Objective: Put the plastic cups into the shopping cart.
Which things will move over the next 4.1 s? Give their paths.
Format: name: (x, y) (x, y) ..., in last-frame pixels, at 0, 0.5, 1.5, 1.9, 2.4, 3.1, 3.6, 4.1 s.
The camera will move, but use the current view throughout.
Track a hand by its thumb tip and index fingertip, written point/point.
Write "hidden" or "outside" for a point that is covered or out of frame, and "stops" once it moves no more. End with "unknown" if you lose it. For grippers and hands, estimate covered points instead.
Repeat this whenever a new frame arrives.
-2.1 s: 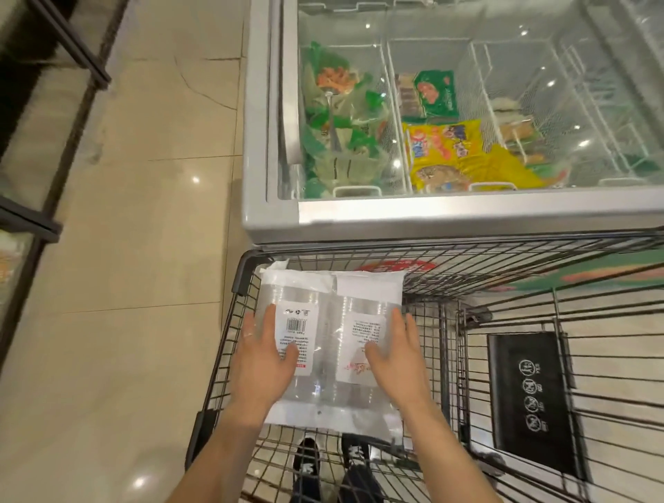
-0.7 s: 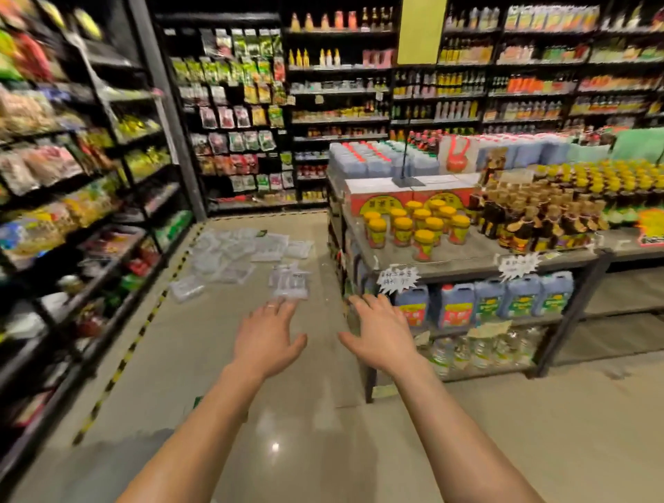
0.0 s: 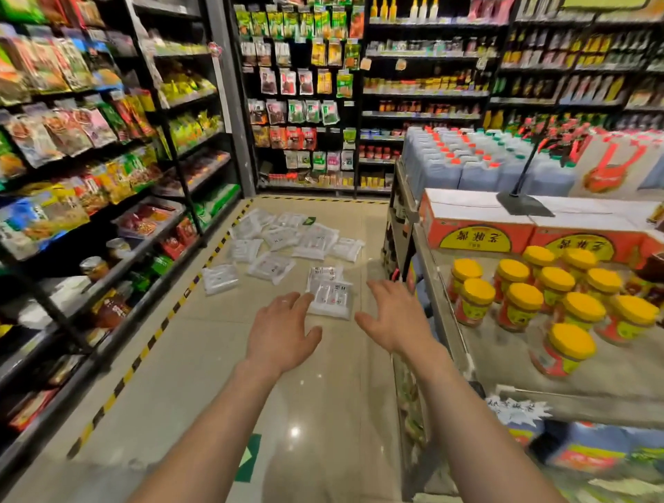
clear pack of plastic cups: (331, 299) (331, 299) (331, 299) (331, 299) (330, 297) (337, 213) (342, 158) (377, 141)
left hand: (321, 325)/(309, 294) (292, 227)/(289, 216) (329, 216)/(325, 216) (326, 262)/(321, 260) (321, 290)/(318, 283) (325, 204)/(320, 199) (329, 148)/(326, 140) (366, 126)/(371, 117)
right hand: (356, 311)/(369, 278) (321, 226)/(331, 211) (348, 223)/(355, 224) (343, 272)/(351, 268) (339, 295)/(352, 291) (344, 209)/(357, 207) (349, 149)/(364, 146) (382, 132)/(403, 124)

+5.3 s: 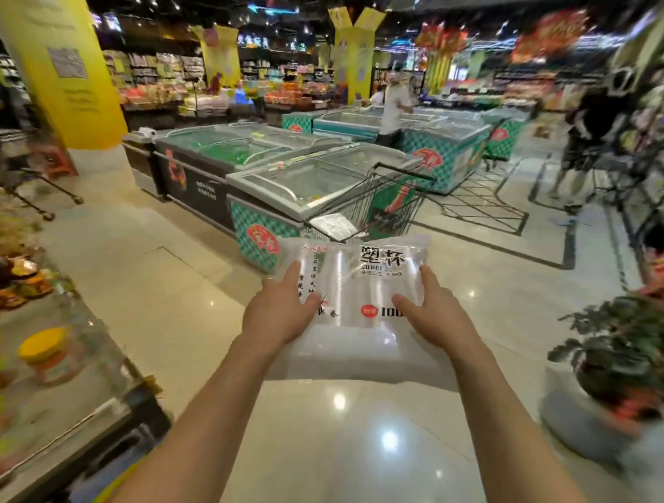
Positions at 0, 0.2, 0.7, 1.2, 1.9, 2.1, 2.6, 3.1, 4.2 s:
clear pack of plastic cups: (353, 309) (402, 277) (432, 210) (440, 189) (401, 173) (394, 174) (384, 180) (375, 197) (376, 192)
left hand: (319, 289)/(297, 258) (375, 256)/(359, 231) (414, 193)/(404, 178) (428, 178)/(416, 169) (390, 167)/(378, 161) (384, 168)/(373, 161) (374, 182)/(364, 179) (356, 211)/(347, 213) (357, 194)/(347, 193)
right hand: (394, 293)/(423, 261) (437, 264)/(463, 241) (457, 202)/(477, 188) (459, 178)/(467, 169) (413, 161)/(415, 158) (406, 165)/(408, 160) (392, 170)/(392, 166) (377, 195)/(376, 188) (368, 186)/(365, 185)

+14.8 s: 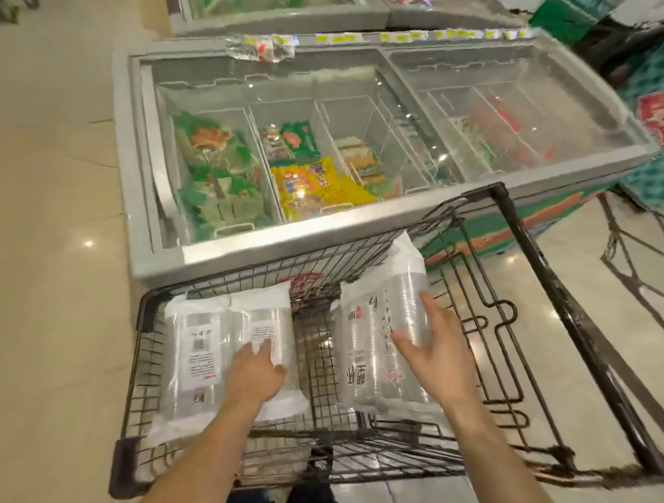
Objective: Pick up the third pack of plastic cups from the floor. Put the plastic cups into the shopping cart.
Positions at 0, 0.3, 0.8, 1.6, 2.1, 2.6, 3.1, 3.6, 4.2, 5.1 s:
clear pack of plastic cups: (386, 337) (348, 334) (338, 342) (357, 296) stops
left hand: (282, 362)/(267, 334) (271, 374)/(257, 349) (272, 375)/(256, 347) outside unknown
right hand: (395, 329)/(425, 286) (349, 328)/(367, 300) (347, 327)/(366, 302) outside unknown

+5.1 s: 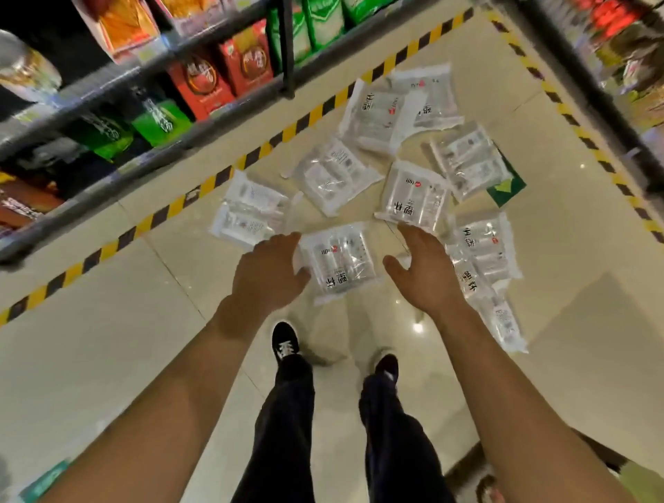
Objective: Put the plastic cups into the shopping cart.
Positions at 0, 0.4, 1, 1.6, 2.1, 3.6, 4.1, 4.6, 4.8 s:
clear pack of plastic cups: (338, 260) (338, 260) (339, 253) (376, 103) hidden hidden hidden hidden hidden
left hand: (308, 264)/(295, 226) (325, 251)/(312, 236) (321, 265)/(304, 253) (336, 113)/(285, 83) unknown
right hand: (387, 257)/(401, 227) (372, 241)/(379, 225) (360, 254)/(371, 235) (440, 76)/(464, 26) unknown

